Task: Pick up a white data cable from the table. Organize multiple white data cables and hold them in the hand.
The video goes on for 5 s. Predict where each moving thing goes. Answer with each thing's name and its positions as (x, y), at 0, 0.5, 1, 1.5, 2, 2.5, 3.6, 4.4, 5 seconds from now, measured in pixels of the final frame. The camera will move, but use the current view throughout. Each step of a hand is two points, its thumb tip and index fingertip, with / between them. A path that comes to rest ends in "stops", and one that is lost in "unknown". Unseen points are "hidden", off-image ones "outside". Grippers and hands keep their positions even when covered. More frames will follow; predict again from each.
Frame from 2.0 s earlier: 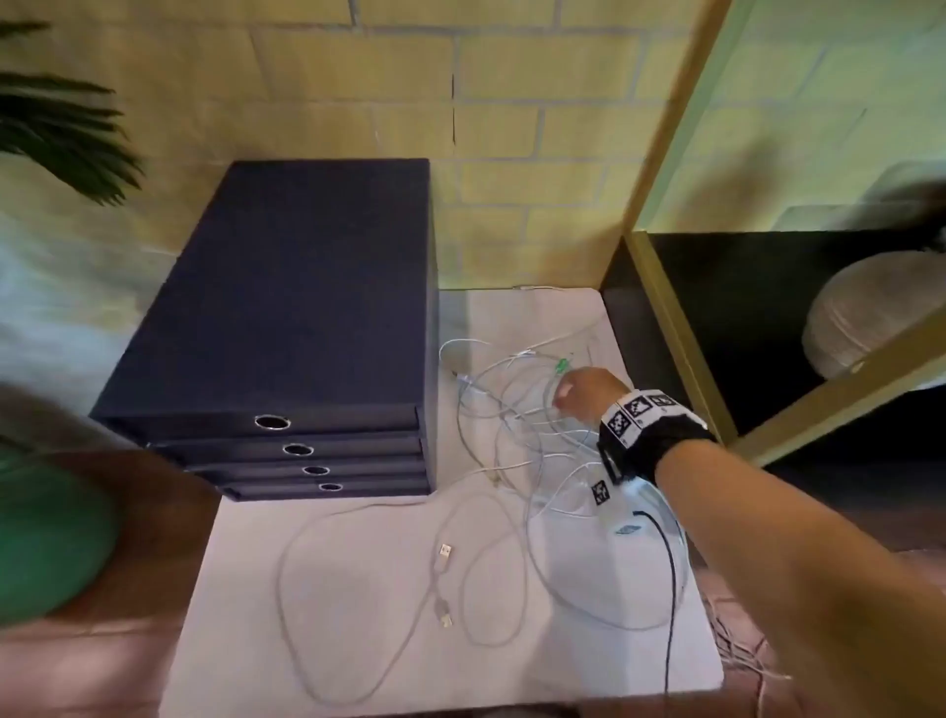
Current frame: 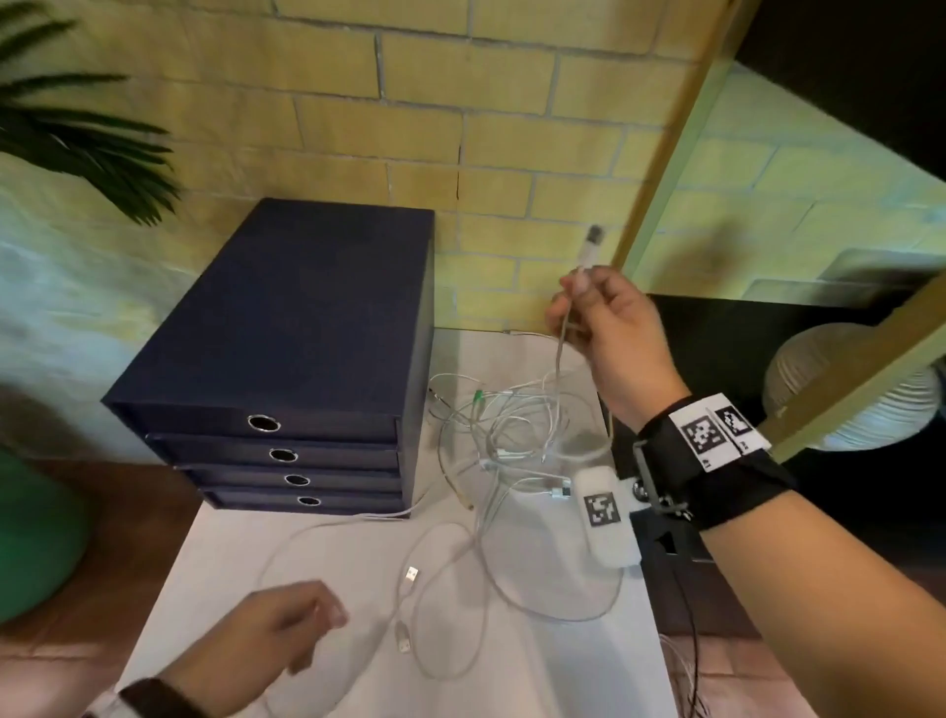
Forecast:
white USB cable: hidden (429, 420) (409, 431) (391, 412) (382, 356) (379, 460) (388, 419) (371, 404) (373, 412)

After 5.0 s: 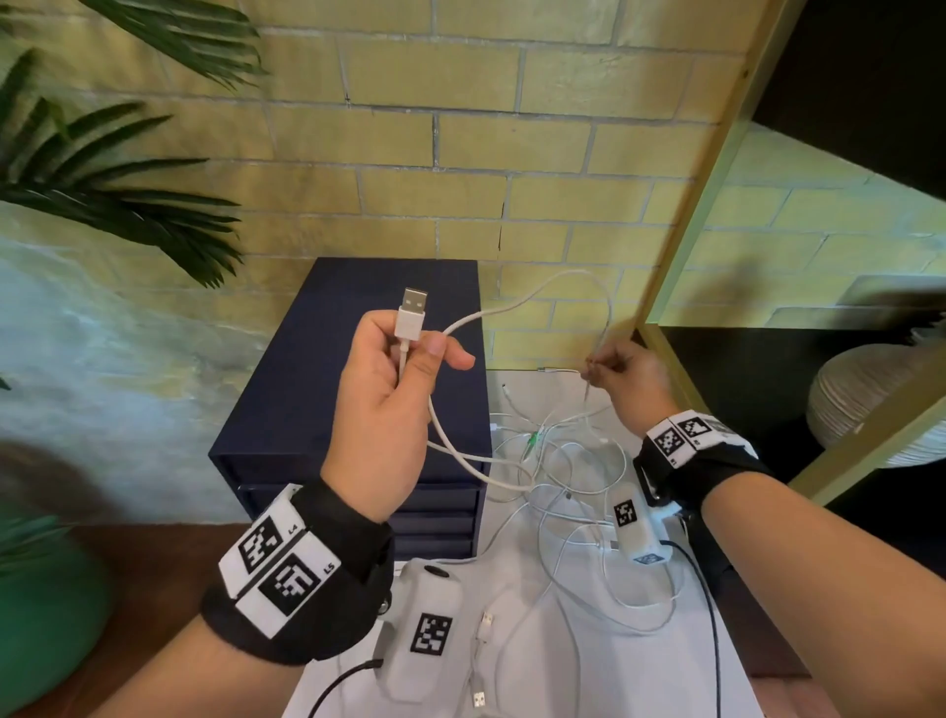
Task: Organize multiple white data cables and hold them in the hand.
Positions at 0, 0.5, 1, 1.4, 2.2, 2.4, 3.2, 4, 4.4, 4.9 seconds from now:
white USB cable: (473, 452) (468, 467) (504, 556) (534, 522) outside outside (426, 675) (435, 661) (479, 631) (504, 581)
white USB cable: (477, 651) (477, 651) (477, 651) (477, 651) (477, 651) (477, 651) (463, 684) (464, 582) (484, 530) (495, 510)
left hand: (435, 333)/(428, 338) (432, 343)/(423, 350) (519, 434)/(529, 434) (517, 400)/(549, 399) (416, 441)/(441, 473) (429, 473)/(441, 502) (408, 492)/(413, 518) (415, 478)/(444, 493) (477, 453)/(506, 496) (442, 408)/(481, 402)
right hand: (585, 366)/(591, 368) (610, 377)/(601, 346) (566, 428)/(591, 335) (624, 404)/(611, 439) (594, 633)/(607, 621) (575, 665)/(571, 630) (494, 618)/(484, 615) (491, 505)/(487, 513) (478, 428)/(471, 409) (479, 520)/(476, 531)

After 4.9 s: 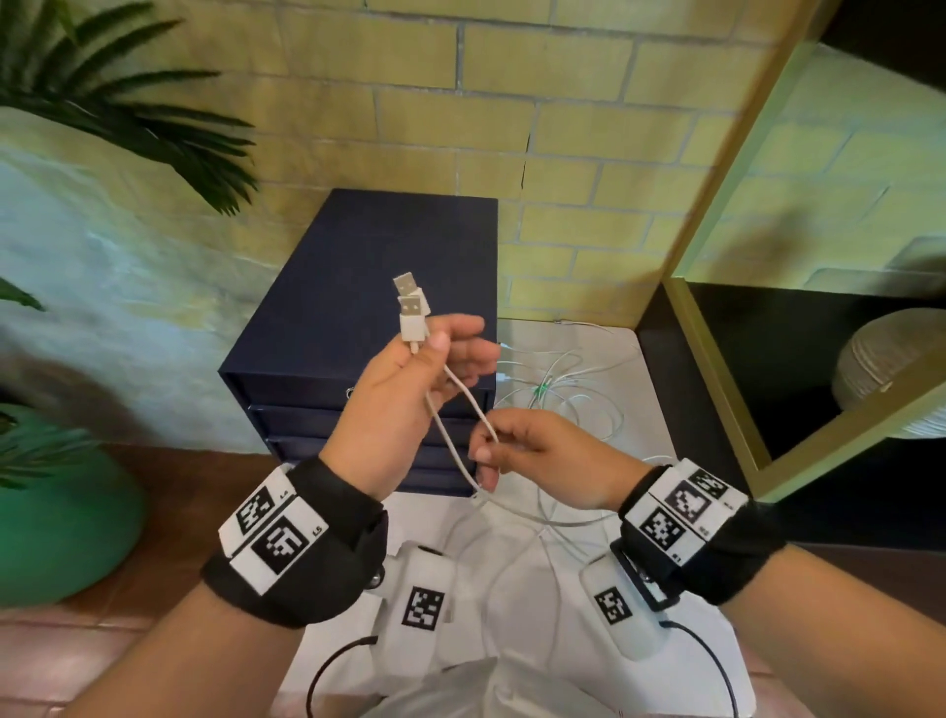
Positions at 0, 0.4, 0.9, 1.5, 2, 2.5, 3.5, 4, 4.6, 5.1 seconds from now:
white USB cable: (495, 503) (470, 509) (477, 526) (490, 537) (474, 475) (466, 492) (477, 524) (469, 461) (475, 517) (441, 595)
white USB cable: (488, 429) (491, 444) (535, 390) (536, 402) (480, 331) (497, 224) (493, 462) (471, 464) (478, 516) (440, 590)
left hand: (444, 332)/(484, 328) (381, 300)/(430, 305) (410, 318)/(452, 330) (518, 369)/(513, 381) (407, 276)/(408, 295) (405, 298)/(411, 313) (388, 303)/(415, 349) (368, 298)/(392, 354) (389, 308)/(407, 356) (434, 418)/(438, 459)
right hand: (477, 451)/(474, 461) (573, 438)/(565, 453) (619, 277)/(639, 265) (539, 377)/(552, 369) (565, 415)/(563, 419) (603, 247)/(602, 251) (646, 453)/(624, 423) (538, 454)/(542, 460) (559, 553)/(587, 553) (514, 546)/(504, 516)

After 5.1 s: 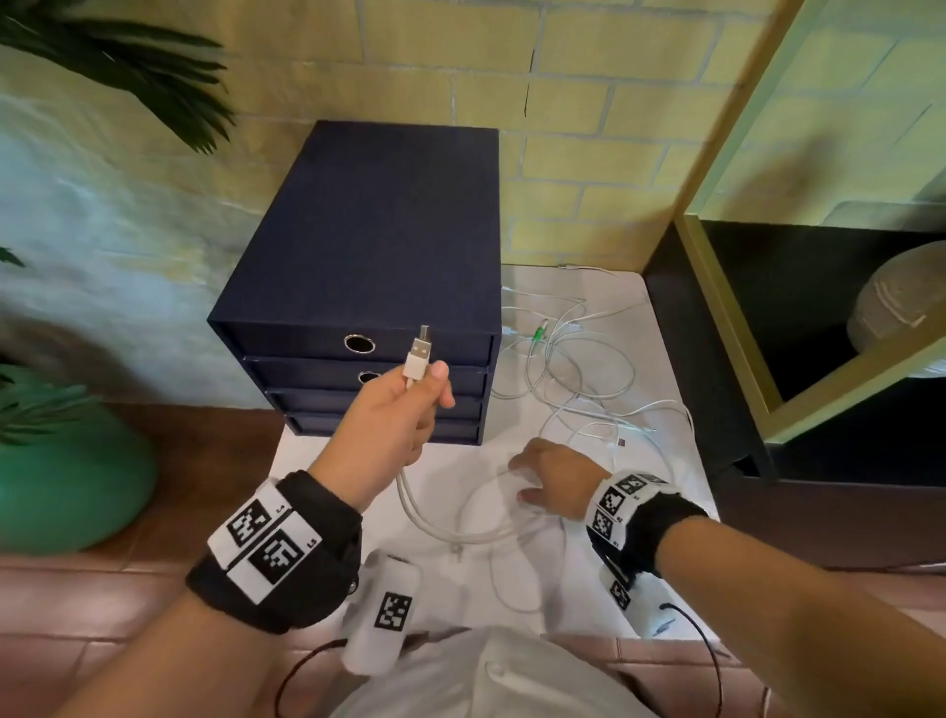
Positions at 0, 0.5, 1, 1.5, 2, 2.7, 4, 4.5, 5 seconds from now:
white USB cable: (451, 539) (434, 546) (438, 523) (469, 483) (499, 470) (490, 454) (469, 461) (465, 407) (469, 411)
white USB cable: (451, 534) (434, 542) (438, 519) (469, 479) (499, 465) (490, 451) (470, 455) (466, 400) (470, 406)
white USB cable: (520, 555) (486, 541) (516, 463) (511, 350) (536, 374) (449, 344) (463, 317) (496, 285) (562, 148)
left hand: (438, 364)/(443, 406) (433, 387)/(439, 427) (420, 366)/(424, 408) (447, 312)/(489, 315) (479, 282)/(517, 312) (450, 267)/(476, 340) (532, 314)/(513, 334) (409, 216)/(428, 243) (404, 223)/(426, 251)
right hand: (520, 491)/(510, 463) (493, 494)/(499, 484) (523, 409)/(520, 427) (499, 375)/(489, 385) (493, 377)/(494, 397) (483, 369)/(491, 396) (517, 321)/(532, 313) (598, 384)/(588, 389) (636, 226)/(628, 222)

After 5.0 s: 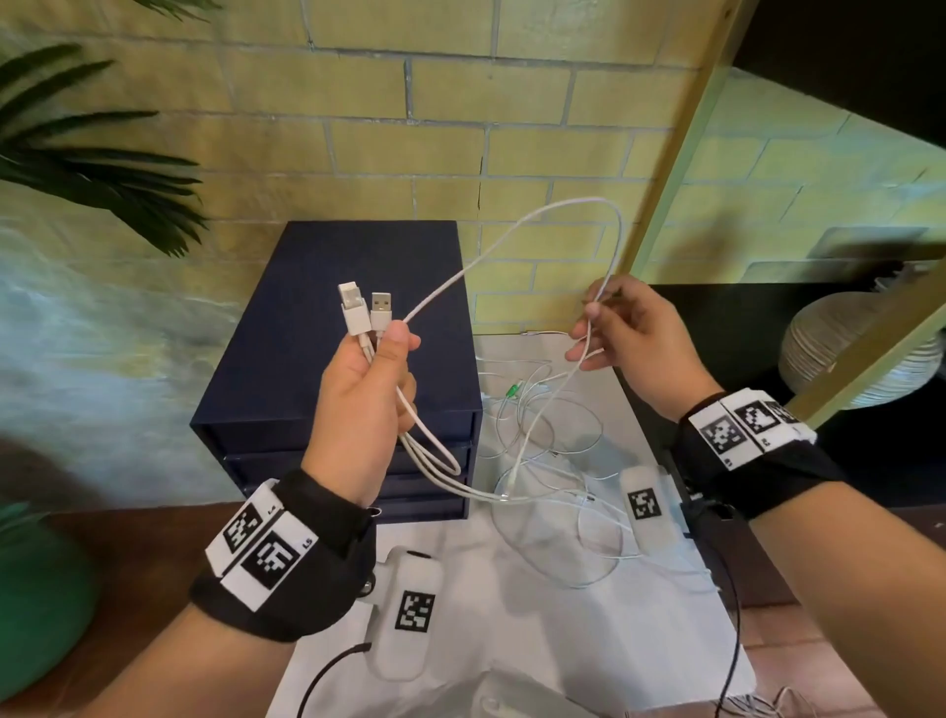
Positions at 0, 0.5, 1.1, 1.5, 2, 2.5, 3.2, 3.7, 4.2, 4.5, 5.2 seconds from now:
white USB cable: (466, 491) (471, 496) (475, 493) (475, 455) (482, 525) (479, 550) (476, 537) (484, 509) (504, 499) (504, 498) (510, 484)
white USB cable: (466, 487) (471, 490) (475, 488) (475, 454) (482, 522) (479, 547) (475, 533) (483, 504) (504, 495) (504, 494) (510, 480)
white USB cable: (547, 296) (509, 391) (475, 467) (475, 451) (483, 519) (479, 544) (475, 529) (483, 500) (504, 491) (504, 490) (510, 475)
white USB cable: hidden hidden (544, 421) (544, 421) (544, 421) (544, 421) (558, 398) (542, 382) (518, 431) (540, 413) (525, 457)
left hand: (392, 324)/(413, 346) (398, 319)/(394, 345) (407, 321)/(391, 360) (384, 313)/(371, 358) (454, 375)/(440, 405) (455, 409)/(435, 432) (445, 393)/(423, 420) (434, 372)/(458, 381) (476, 371)/(509, 394) (481, 369)/(504, 395) (456, 352)/(480, 353)
right hand: (591, 306)/(585, 305) (636, 467)/(624, 481) (531, 450)/(521, 407) (544, 479)/(587, 504) (600, 519)/(597, 505) (582, 510)/(567, 486) (578, 331)/(568, 335) (550, 337)/(555, 318) (496, 356)/(485, 350) (494, 351)/(511, 324) (531, 485)/(529, 491)

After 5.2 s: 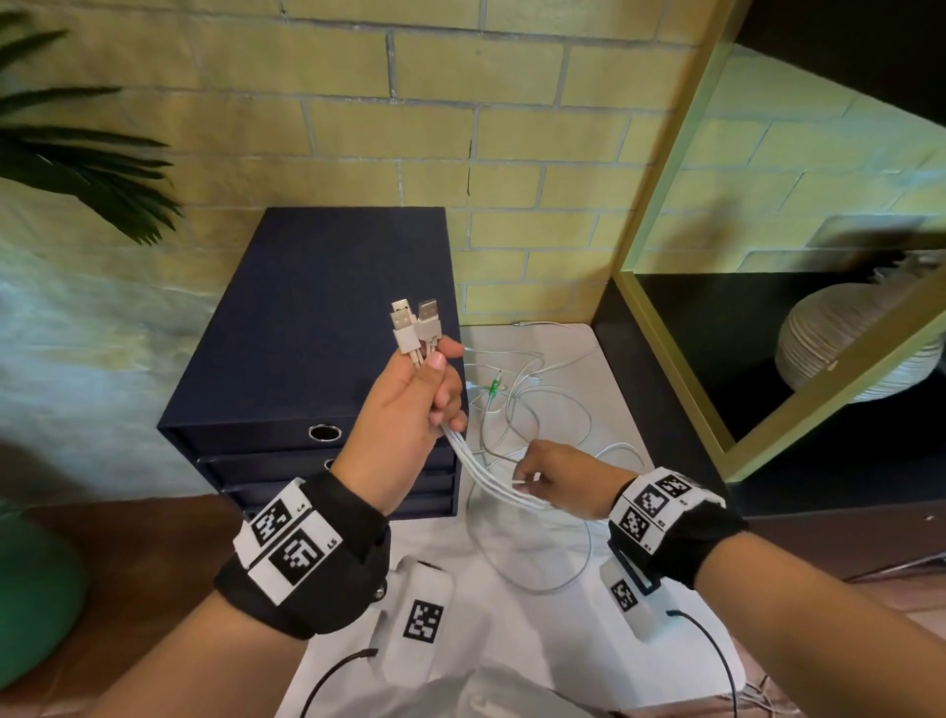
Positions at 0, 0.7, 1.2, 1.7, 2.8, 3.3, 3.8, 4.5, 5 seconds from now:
white USB cable: (495, 491) (463, 507) (465, 508) (463, 503) (456, 509) (462, 532) (470, 532) (473, 531) (475, 549)
white USB cable: (495, 487) (463, 501) (465, 502) (463, 499) (456, 504) (462, 527) (470, 529) (472, 528) (474, 544)
white USB cable: (495, 483) (463, 497) (465, 497) (463, 496) (456, 501) (462, 524) (469, 527) (472, 525) (474, 540)
white USB cable: (510, 466) (504, 360) (496, 397) (530, 458) (486, 509) (469, 526) (484, 513) (488, 513) (490, 541)
thin white cable: (532, 511) (532, 511) (532, 511) (532, 511) (532, 511) (532, 511) (532, 511) (539, 451) (555, 439)
left hand: (439, 352)/(464, 352) (409, 357)/(435, 361) (398, 354)/(426, 357) (391, 346)/(417, 347) (378, 349)/(402, 351) (405, 385)/(431, 387) (414, 396)/(438, 398) (411, 394)/(436, 396) (408, 403)/(435, 404)
right hand: (520, 485)/(518, 490) (591, 280)/(573, 289) (563, 307)/(562, 313) (598, 365)/(598, 366) (620, 507)/(635, 495) (559, 483)/(559, 459) (549, 457)/(546, 441) (552, 440)/(562, 471) (556, 409)/(568, 414)

